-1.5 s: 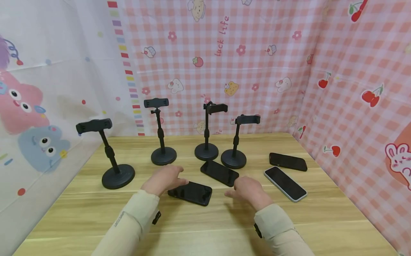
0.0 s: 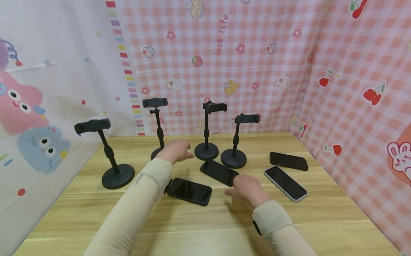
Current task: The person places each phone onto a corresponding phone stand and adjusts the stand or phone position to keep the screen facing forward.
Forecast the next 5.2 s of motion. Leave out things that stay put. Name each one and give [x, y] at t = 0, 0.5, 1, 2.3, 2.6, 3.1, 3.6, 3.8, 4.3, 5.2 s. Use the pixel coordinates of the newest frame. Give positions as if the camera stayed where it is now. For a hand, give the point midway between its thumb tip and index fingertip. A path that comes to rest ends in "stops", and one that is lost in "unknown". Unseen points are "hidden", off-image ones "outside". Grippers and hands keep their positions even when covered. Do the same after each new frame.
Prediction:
black phone stand: [207, 134] [207, 134] [207, 134] [207, 134] [208, 134] [206, 135] [196, 139] [195, 141] [197, 144] [195, 145]
left hand: [192, 152] [196, 149] [200, 142] [207, 124] [208, 124] [206, 123] [196, 126] stops
right hand: [229, 189] [229, 185] [229, 186] [233, 187] [233, 187] [233, 188] [231, 186] [230, 186] [232, 182] [227, 175]

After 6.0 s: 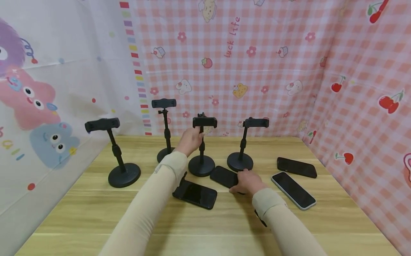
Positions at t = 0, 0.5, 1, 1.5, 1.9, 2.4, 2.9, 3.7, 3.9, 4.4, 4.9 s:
black smartphone: [229, 179] [229, 179] [229, 181] [230, 181] [231, 180] [231, 179] [231, 178] [231, 174] [231, 174] [231, 171] [230, 169]
left hand: [203, 126] [203, 125] [203, 127] [204, 127] [204, 127] [203, 135] [202, 132] [200, 132] [200, 132] [200, 122] [205, 120]

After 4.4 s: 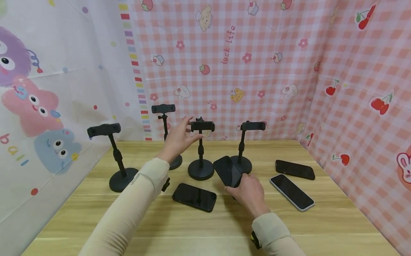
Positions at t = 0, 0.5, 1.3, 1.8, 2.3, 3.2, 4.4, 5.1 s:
black smartphone: [229, 173] [228, 171] [228, 168] [227, 165] [226, 162] [226, 158] [227, 147] [225, 140]
left hand: [198, 125] [203, 123] [202, 126] [204, 125] [205, 125] [206, 120] stops
right hand: [232, 181] [232, 179] [232, 177] [229, 173] [228, 170] [228, 168] [227, 159] [225, 151]

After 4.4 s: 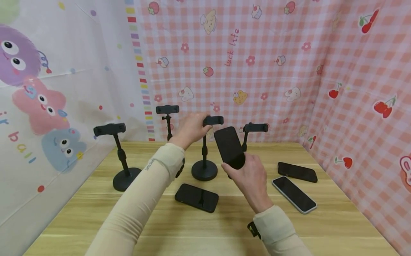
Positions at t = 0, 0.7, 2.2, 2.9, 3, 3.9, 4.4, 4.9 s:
black smartphone: [230, 148] [228, 141] [217, 130] [213, 125] [213, 124] [214, 121] stops
right hand: [230, 160] [228, 152] [216, 142] [210, 138] [210, 137] [209, 132] [210, 132] [212, 130]

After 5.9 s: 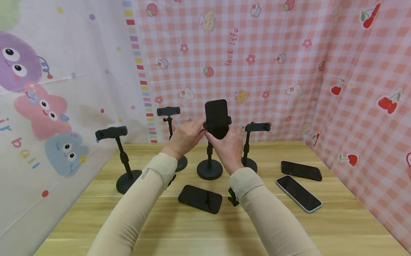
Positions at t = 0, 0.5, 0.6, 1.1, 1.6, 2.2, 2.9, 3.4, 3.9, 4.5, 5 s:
right hand: [214, 130] [213, 130] [212, 130] [214, 129] [218, 123] [217, 119] stops

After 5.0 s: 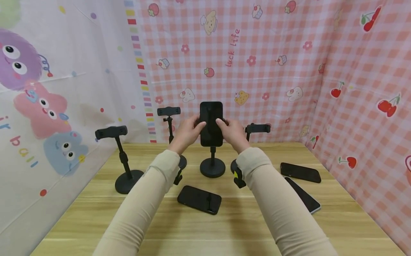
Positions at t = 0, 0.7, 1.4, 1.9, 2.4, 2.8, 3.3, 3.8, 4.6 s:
left hand: [205, 122] [206, 120] [204, 121] [204, 129] [202, 138] [202, 144] [202, 153] [200, 161] [197, 167]
right hand: [216, 122] [216, 122] [216, 123] [216, 127] [218, 134] [220, 138] [226, 144] [245, 145] [254, 124]

